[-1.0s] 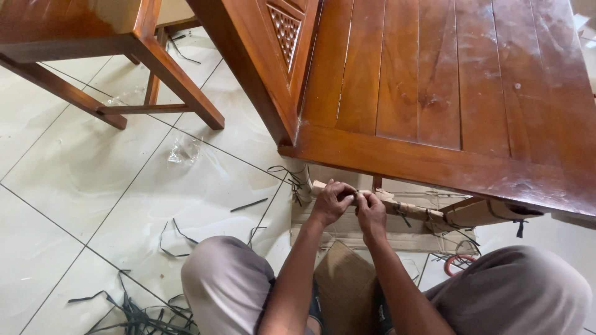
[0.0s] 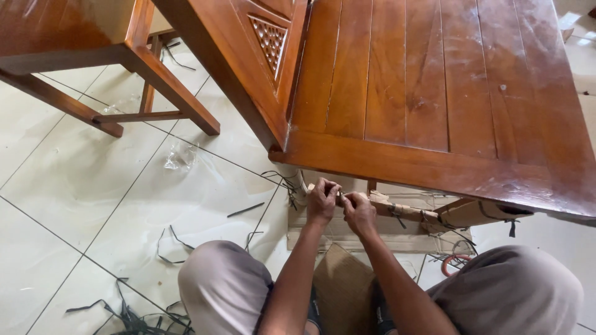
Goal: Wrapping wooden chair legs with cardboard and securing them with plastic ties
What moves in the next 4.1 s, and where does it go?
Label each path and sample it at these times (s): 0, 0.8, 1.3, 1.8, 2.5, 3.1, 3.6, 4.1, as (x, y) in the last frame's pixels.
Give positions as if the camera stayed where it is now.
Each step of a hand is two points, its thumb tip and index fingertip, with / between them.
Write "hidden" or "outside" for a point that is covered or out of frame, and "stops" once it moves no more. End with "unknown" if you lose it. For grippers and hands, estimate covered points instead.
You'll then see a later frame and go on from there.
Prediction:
right hand: (343, 200)/(341, 200) (348, 210)/(345, 206) (349, 213)/(346, 209) (349, 210)/(345, 207) (346, 213)/(341, 208) (350, 209)/(348, 206) (351, 202)/(354, 197) (344, 205)/(347, 202)

